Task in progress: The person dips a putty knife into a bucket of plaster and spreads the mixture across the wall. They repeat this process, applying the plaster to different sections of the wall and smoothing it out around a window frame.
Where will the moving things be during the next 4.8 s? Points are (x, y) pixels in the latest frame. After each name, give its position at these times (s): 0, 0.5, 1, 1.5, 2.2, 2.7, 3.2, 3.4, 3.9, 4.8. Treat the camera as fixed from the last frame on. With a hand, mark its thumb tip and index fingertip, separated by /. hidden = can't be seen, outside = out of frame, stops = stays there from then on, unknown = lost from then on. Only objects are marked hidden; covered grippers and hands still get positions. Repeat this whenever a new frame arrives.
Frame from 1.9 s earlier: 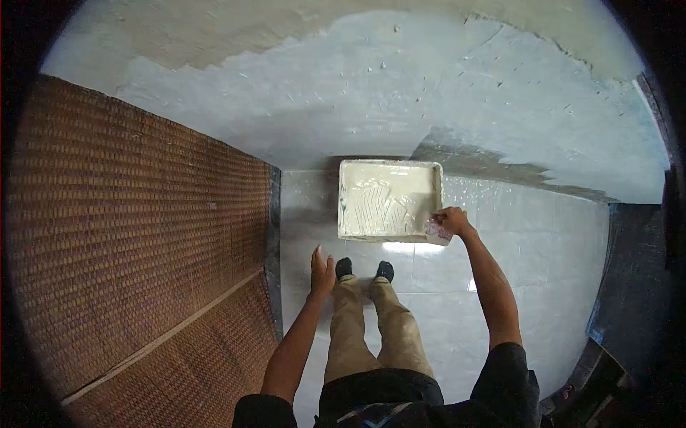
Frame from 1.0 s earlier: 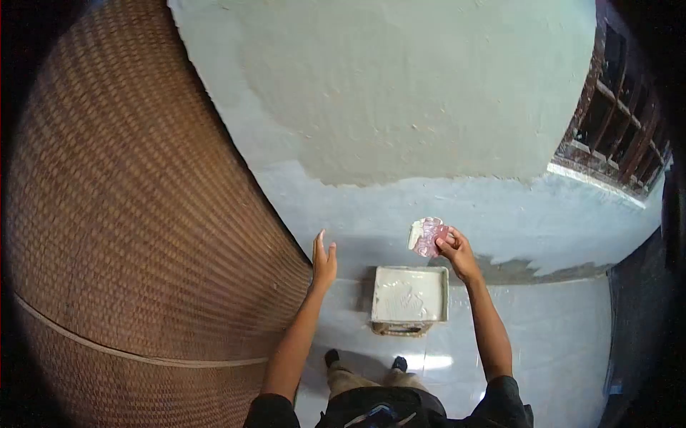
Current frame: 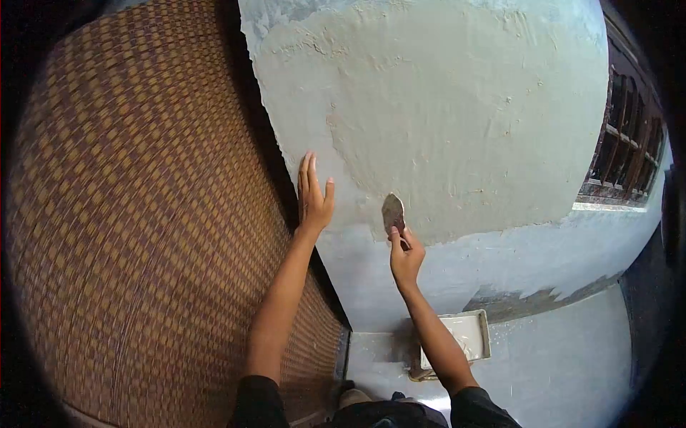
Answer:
small red plastic putty scraper: (393, 216) (370, 199) (370, 205) (360, 230) (428, 179) (423, 192) (412, 194) (468, 196) (434, 203) (452, 187)
left hand: (330, 178)/(313, 154) (327, 172)/(318, 146) (337, 172)/(329, 147) stops
right hand: (393, 232)/(393, 228) (365, 220)/(366, 205) (365, 221)/(365, 207) (373, 245)/(367, 236) (432, 186)/(437, 179) (433, 197)/(442, 190) (423, 198)/(429, 190) (473, 203)/(480, 197) (442, 209)/(449, 202) (462, 192)/(470, 185)

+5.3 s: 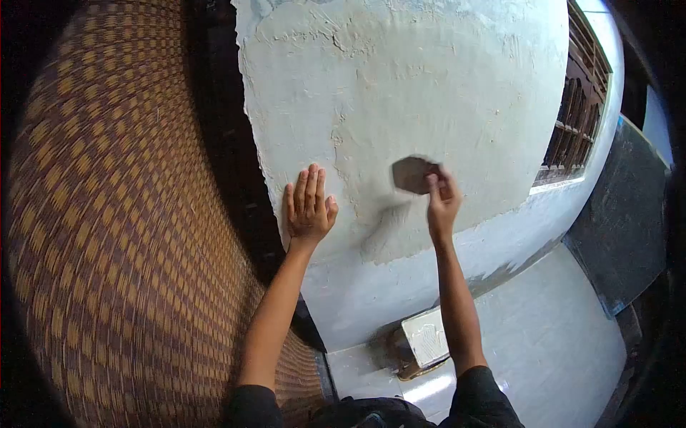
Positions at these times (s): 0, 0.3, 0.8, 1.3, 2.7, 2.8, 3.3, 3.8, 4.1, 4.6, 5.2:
small red plastic putty scraper: (415, 175) (434, 176) (459, 184) (443, 197) (409, 209) (435, 201) (415, 210) (425, 214) (435, 215) (431, 215) (439, 213)
right hand: (428, 177)/(429, 166) (446, 180)/(447, 172) (466, 189)/(469, 182) (452, 203)/(454, 196) (422, 209)/(425, 199) (444, 205)/(446, 197) (427, 212)/(429, 203) (435, 219)/(440, 211) (444, 221)/(446, 213) (442, 219)/(445, 212) (448, 217)/(453, 210)

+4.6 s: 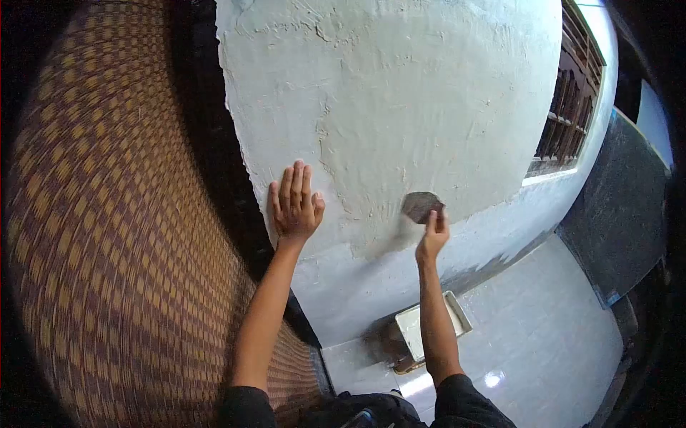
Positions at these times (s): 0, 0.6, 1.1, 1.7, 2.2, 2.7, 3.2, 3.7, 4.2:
small red plastic putty scraper: (422, 208) (430, 206) (410, 210) (429, 203) (416, 186) (429, 174) (427, 185) (439, 193) (474, 196)
right hand: (433, 212)/(436, 204) (440, 209)/(444, 202) (422, 211)/(424, 203) (440, 206)/(443, 197) (430, 188)/(432, 178) (442, 179)/(444, 170) (440, 190)/(441, 182) (450, 198)/(450, 192) (483, 202)/(485, 197)

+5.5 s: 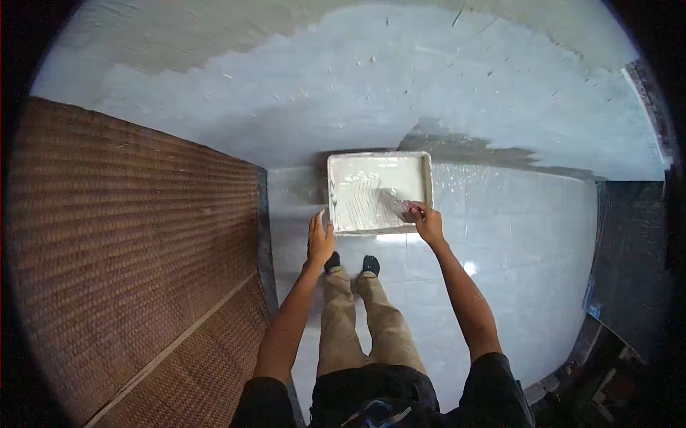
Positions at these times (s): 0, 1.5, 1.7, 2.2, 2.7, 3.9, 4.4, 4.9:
small red plastic putty scraper: (400, 208) (399, 221) (402, 221) (416, 220) (421, 213) (65, 112) (78, 84) (67, 79)
left hand: (330, 222)/(322, 210) (334, 238)/(323, 229) (331, 240)/(320, 232) (327, 248)/(316, 239) (316, 239)/(303, 227) (71, 156)/(63, 137) unknown
right hand: (412, 209)/(411, 203) (405, 220)/(400, 216) (409, 218)/(402, 215) (418, 210)/(413, 207) (430, 203)/(421, 200) (72, 142)/(79, 123) (83, 115)/(89, 94) (78, 109)/(63, 94)

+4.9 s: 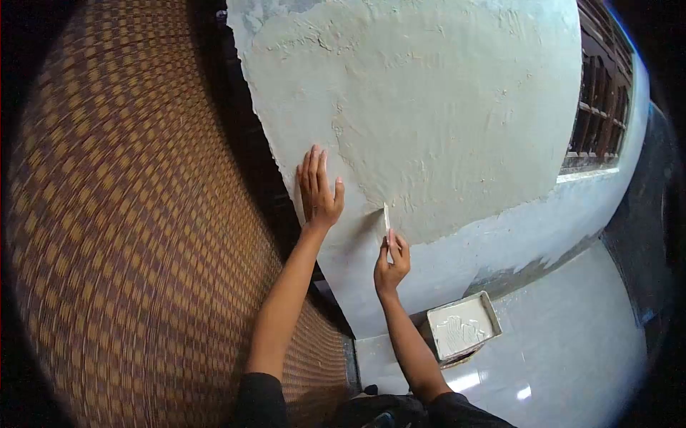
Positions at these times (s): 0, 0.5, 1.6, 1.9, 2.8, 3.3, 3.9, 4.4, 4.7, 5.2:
small red plastic putty scraper: (387, 223) (385, 217) (378, 240) (399, 218) (435, 178) (404, 210) (438, 207) (418, 194) (396, 197) (451, 178)
right hand: (386, 243)/(391, 229) (377, 235)/(382, 224) (386, 255)/(383, 248) (413, 225)/(413, 216) (447, 182)/(452, 173) (420, 210)/(426, 201) (443, 213)/(451, 208) (430, 195)/(435, 188) (409, 197)/(412, 188) (458, 183)/(461, 176)

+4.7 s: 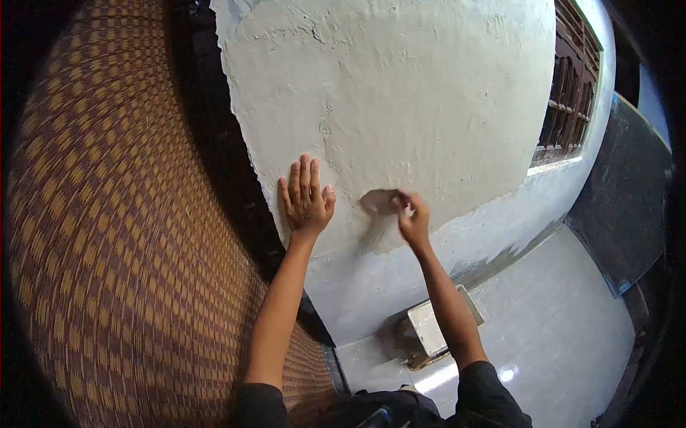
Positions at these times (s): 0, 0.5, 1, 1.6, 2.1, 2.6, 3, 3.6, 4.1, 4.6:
small red plastic putty scraper: (381, 202) (436, 180) (443, 191) (379, 215) (403, 209) (427, 203) (413, 209) (429, 209) (423, 204) (461, 184)
right hand: (395, 201)/(397, 192) (443, 184)/(445, 177) (447, 195)/(451, 188) (393, 217)/(396, 207) (411, 213)/(416, 205) (436, 209)/(440, 201) (422, 212)/(426, 205) (432, 212)/(436, 207) (434, 207)/(436, 199) (471, 190)/(469, 185)

